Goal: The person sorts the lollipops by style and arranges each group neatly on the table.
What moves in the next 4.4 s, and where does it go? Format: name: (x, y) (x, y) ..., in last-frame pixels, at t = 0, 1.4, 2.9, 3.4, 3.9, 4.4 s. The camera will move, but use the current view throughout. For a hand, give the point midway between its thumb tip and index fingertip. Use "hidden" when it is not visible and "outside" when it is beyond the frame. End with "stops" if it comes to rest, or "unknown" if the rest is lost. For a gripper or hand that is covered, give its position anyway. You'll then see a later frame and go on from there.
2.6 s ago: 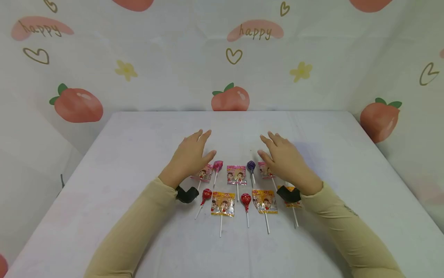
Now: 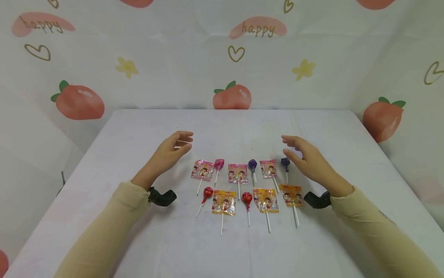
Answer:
pink square-wrapped lollipop: (203, 171) (203, 171) (203, 171) (203, 171) (200, 168) (196, 145)
left hand: (189, 140) (198, 155) (205, 168) (204, 170) (200, 165) (196, 140)
right hand: (282, 144) (241, 151) (230, 169) stops

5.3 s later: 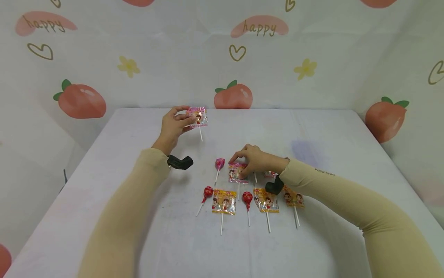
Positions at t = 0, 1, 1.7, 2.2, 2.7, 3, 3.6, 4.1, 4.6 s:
pink square-wrapped lollipop: (198, 118) (204, 137) stops
pink square-wrapped lollipop: (239, 173) (239, 173) (239, 173) (239, 173) (238, 173) (239, 172) (239, 169) (238, 161) (240, 144)
left hand: (190, 112) (198, 132) stops
right hand: (232, 171) (232, 171) (232, 171) (232, 171) (232, 172) (234, 170) (234, 165) (232, 158) (234, 139)

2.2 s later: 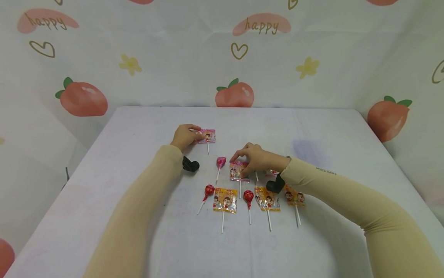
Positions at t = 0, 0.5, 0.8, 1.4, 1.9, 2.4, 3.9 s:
pink square-wrapped lollipop: (239, 172) (240, 172) (240, 171) (240, 168) (239, 160) (242, 143) (226, 120)
right hand: (233, 169) (234, 170) (236, 168) (236, 164) (233, 157) (235, 138) (225, 115)

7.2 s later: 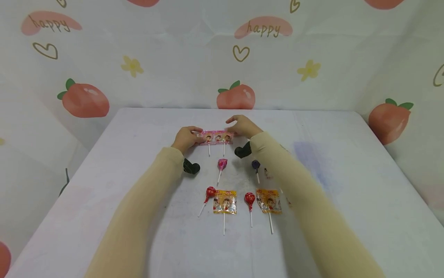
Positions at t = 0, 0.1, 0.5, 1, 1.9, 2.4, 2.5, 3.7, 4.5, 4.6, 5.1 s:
pink square-wrapped lollipop: (268, 172) (268, 172) (268, 172) (268, 172) (268, 172) (268, 172) (268, 172) (273, 167) (274, 166) stops
right hand: (224, 126) (224, 122) (242, 106) (266, 109) (273, 155) (271, 164) (269, 166) (269, 166) (270, 163) (270, 163) (268, 159)

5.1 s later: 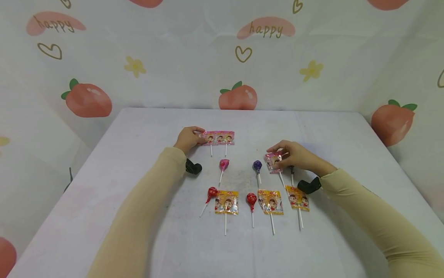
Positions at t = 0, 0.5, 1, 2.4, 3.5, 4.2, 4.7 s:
pink square-wrapped lollipop: (275, 163) (273, 160) (272, 151) (250, 122) (243, 134) (242, 137) (241, 137)
right hand: (270, 160) (270, 156) (270, 147) (250, 116) (242, 129) (241, 132) (241, 133)

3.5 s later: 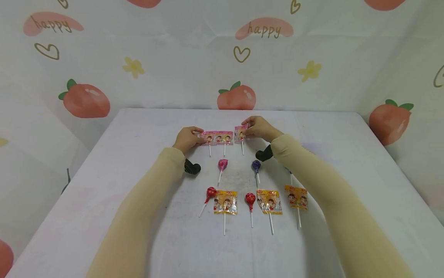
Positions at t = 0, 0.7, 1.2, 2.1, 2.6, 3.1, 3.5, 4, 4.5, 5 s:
right hand: (241, 129) (240, 132) (240, 133) (241, 134) (241, 131) (236, 117) (235, 125) (228, 162) (223, 191) (221, 199)

